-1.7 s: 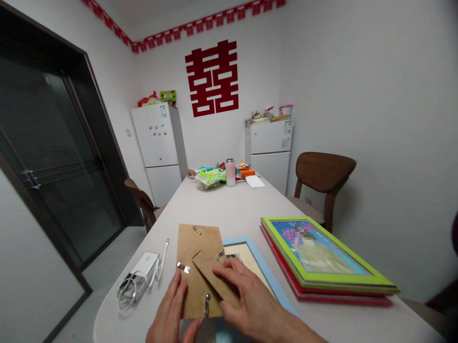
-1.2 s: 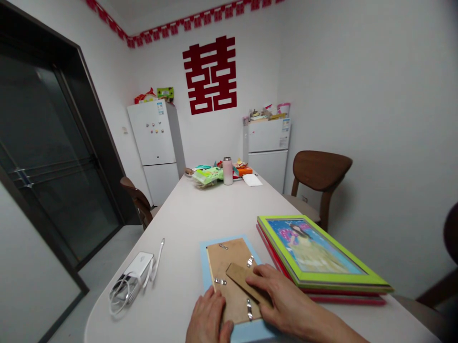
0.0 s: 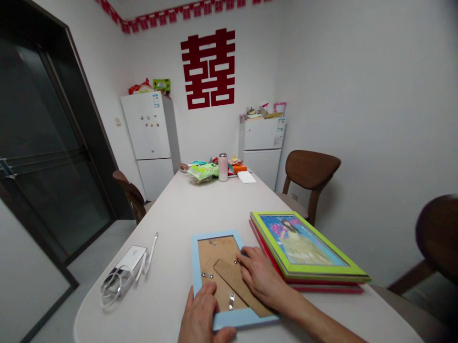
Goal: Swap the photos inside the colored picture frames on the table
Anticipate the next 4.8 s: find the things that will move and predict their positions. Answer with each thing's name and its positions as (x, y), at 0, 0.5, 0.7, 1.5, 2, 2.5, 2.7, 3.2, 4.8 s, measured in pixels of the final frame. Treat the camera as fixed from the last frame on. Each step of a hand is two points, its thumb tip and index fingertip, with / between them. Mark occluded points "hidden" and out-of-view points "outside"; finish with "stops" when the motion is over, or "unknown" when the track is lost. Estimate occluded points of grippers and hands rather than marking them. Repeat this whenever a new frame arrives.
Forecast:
light blue picture frame: (226, 274) (228, 272) (225, 275) (222, 272) (224, 274) (227, 275) (227, 250) (300, 220) (214, 218)
brown backing board of the blue frame: (226, 273) (225, 272) (224, 274) (223, 272) (225, 275) (225, 273) (222, 249) hidden hidden
pink portrait photo with beige printed back: hidden hidden hidden hidden hidden hidden hidden (292, 220) (213, 217)
lime green picture frame: (299, 242) (299, 242) (299, 242) (299, 242) (299, 242) (299, 242) (299, 242) (299, 242) (217, 242)
red picture frame with purple photo: (298, 282) (298, 282) (298, 282) (298, 282) (298, 282) (298, 282) (298, 282) (298, 282) (219, 246)
red picture frame: (303, 289) (303, 289) (303, 289) (303, 289) (303, 289) (303, 289) (303, 289) (303, 289) (219, 250)
left hand: (229, 331)/(220, 314) (232, 330)/(221, 316) (234, 332)/(221, 315) (230, 330)/(221, 315) (224, 333)/(220, 314) (235, 332)/(227, 307) (230, 293)/(223, 289) (286, 245)/(260, 226) unknown
right hand: (245, 268)/(237, 265) (242, 321)/(228, 308) (240, 333)/(227, 311) (211, 287)/(211, 288) (215, 242)/(215, 245) (218, 236)/(216, 239) (245, 239)/(237, 237) (305, 226)/(301, 214) (235, 215)/(235, 210)

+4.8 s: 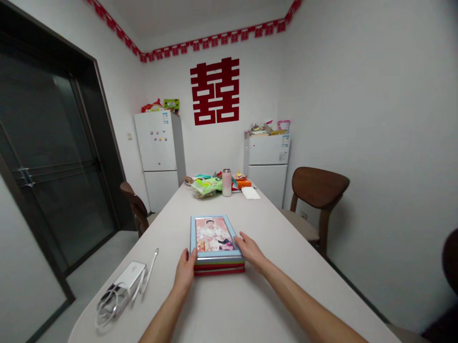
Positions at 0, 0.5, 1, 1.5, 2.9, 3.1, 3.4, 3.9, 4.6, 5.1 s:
light blue picture frame: (214, 237) (210, 242) (210, 242) (210, 242) (231, 336) (230, 333) (233, 321) (231, 314) stops
brown backing board of the blue frame: hidden hidden hidden hidden (230, 335) (230, 331) (232, 320) (231, 312) stops
lime green picture frame: (217, 263) (210, 237) stops
red picture frame with purple photo: (218, 268) (216, 255) stops
red picture frame: (219, 272) (210, 265) stops
right hand: (236, 235)/(236, 229) (223, 241)/(229, 204) (241, 214)/(237, 238) (230, 224)/(231, 247) (254, 314)/(246, 285) (256, 313)/(249, 284) (260, 305)/(250, 283) (253, 297)/(243, 287) (208, 315)/(204, 316) (218, 278)/(216, 278)

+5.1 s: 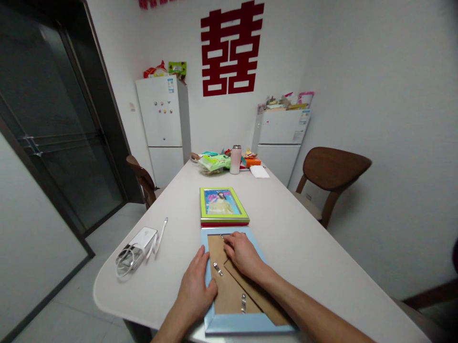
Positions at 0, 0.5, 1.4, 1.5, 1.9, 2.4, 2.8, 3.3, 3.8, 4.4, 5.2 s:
light blue picture frame: (238, 273) (238, 275) (242, 280) (244, 280) (249, 283) (247, 277) (252, 277) (258, 274) (254, 276) stops
brown backing board of the blue frame: (236, 272) (237, 274) (241, 278) (243, 279) (231, 266) (179, 276) (186, 276) (178, 276) stops
pink portrait photo with beige printed back: (225, 208) (225, 208) (225, 208) (225, 208) (225, 208) (225, 208) (255, 278) (249, 259) (211, 271) (213, 273) (234, 263)
left hand: (210, 281)/(209, 253) (210, 278)/(210, 252) (214, 281)/(213, 254) (216, 282)/(215, 254) (216, 257)/(218, 255) (167, 265)/(169, 264) (179, 271)/(176, 253) (252, 296)/(256, 259) (193, 289)/(189, 272) (210, 311)/(207, 278) (217, 271)/(209, 252)
right hand: (226, 244)/(223, 244) (230, 246)/(223, 234) (250, 289)/(237, 273) (252, 290)/(239, 272) (242, 277)/(230, 256) (266, 262)/(263, 245) (273, 255)/(267, 235) (266, 249)/(267, 229) (271, 253)/(269, 239) (257, 257)/(252, 241) (249, 250)/(246, 235)

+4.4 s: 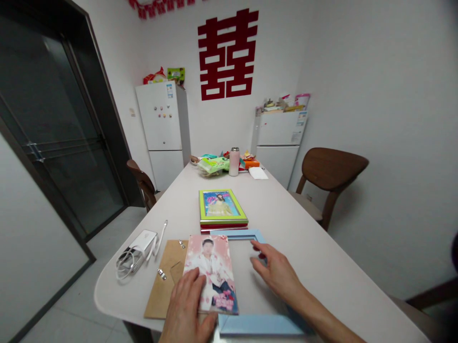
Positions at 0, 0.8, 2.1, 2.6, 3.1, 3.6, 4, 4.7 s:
brown backing board of the blue frame: (176, 277) (176, 277) (180, 278) (185, 276) (249, 277) (246, 272) stops
pink portrait photo with beige printed back: (210, 273) (230, 262) (249, 276) (249, 276) hidden hidden hidden hidden
left hand: (209, 311)/(205, 278) (214, 271)/(207, 253) (163, 336)/(169, 285) (172, 320)/(174, 278) (241, 323)/(235, 282) (235, 302)/(238, 281) (256, 339)/(241, 287) (249, 339)/(241, 294)
right hand: (254, 258)/(250, 242) (246, 250)/(244, 236) (209, 288)/(205, 266) (212, 312)/(194, 280) (283, 308)/(260, 285) (275, 300)/(260, 282) (267, 264)/(259, 256) (270, 286)/(257, 276)

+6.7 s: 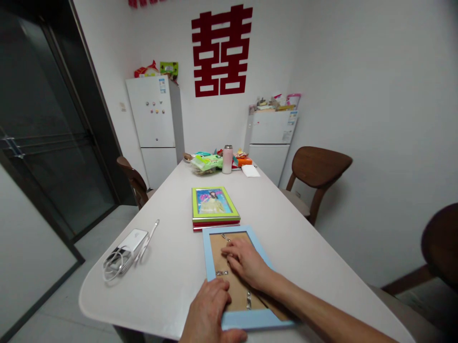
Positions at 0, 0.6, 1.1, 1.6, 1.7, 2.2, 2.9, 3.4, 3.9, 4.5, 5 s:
light blue picture frame: (240, 272) (241, 271) (246, 270) (269, 242) (275, 238) (292, 240) (290, 243) stops
brown backing board of the blue frame: (239, 272) (239, 271) (245, 269) (252, 234) hidden hidden hidden hidden hidden hidden hidden
pink portrait photo with beige printed back: hidden hidden hidden (274, 240) (276, 236) (293, 239) (290, 242) stops
lime green picture frame: (213, 203) (213, 203) (213, 203) (213, 203) (213, 203) (213, 203) (214, 202) (220, 235) (236, 275) (227, 276) (227, 274)
brown backing board of the green frame: hidden hidden hidden hidden hidden hidden hidden hidden (235, 274) (226, 275) (226, 273)
blue photo of a woman in a yellow dress: (213, 202) (213, 202) (213, 202) (213, 202) (213, 202) (213, 202) (214, 200) (221, 232) hidden hidden hidden
left hand: (245, 340)/(234, 306) (236, 339)/(232, 303) (255, 332)/(250, 307) (273, 262)/(253, 240) (271, 251)/(249, 226) (284, 270)/(274, 241) (217, 228)/(213, 224) (208, 240)/(207, 232) (258, 341)/(269, 304) (250, 342)/(258, 301) (201, 285)/(195, 257)
right hand: (230, 257)/(221, 255) (227, 233)/(227, 236) (266, 236)/(260, 235) (279, 242)/(269, 231) (294, 236)/(290, 225) (311, 233)/(304, 226) (226, 222)/(221, 211) (226, 238)/(224, 223) (253, 258)/(243, 243) (249, 269)/(242, 259) (242, 259)/(237, 261)

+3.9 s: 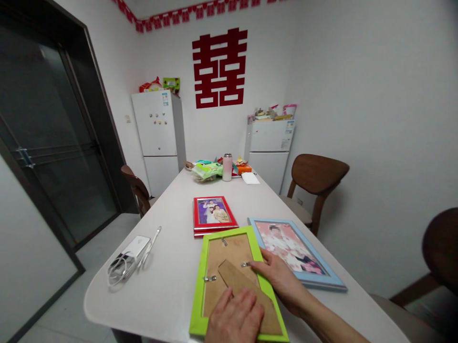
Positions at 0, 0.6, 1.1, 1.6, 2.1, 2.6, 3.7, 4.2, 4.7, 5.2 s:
lime green picture frame: (235, 278) (226, 280) (226, 279) (226, 279) (226, 280) (225, 280) (229, 279) (232, 279) (234, 281) (236, 277)
brown backing board of the green frame: (234, 277) (226, 279) (226, 278) (225, 279) (225, 280) (225, 280) (228, 278) (212, 272) (171, 279) (171, 281)
blue photo of a woman in a yellow dress: hidden hidden hidden hidden hidden hidden hidden (236, 247) (236, 247) (234, 275)
left hand: (256, 342)/(265, 305) outside/(256, 305) (202, 289)/(196, 262) (200, 287)/(195, 262) (196, 290)/(195, 263) (196, 288)/(196, 261) (202, 287)/(201, 260) (194, 263)/(195, 266) (157, 269)/(157, 271) (158, 273)/(156, 263)
right hand: (250, 261)/(241, 247) (248, 274)/(242, 264) (241, 264)/(237, 267) (209, 274)/(206, 277) (212, 257)/(211, 259) (214, 247)/(211, 248) (233, 290)/(224, 275) (222, 280)/(216, 266) (252, 270)/(249, 260) (256, 261)/(251, 240)

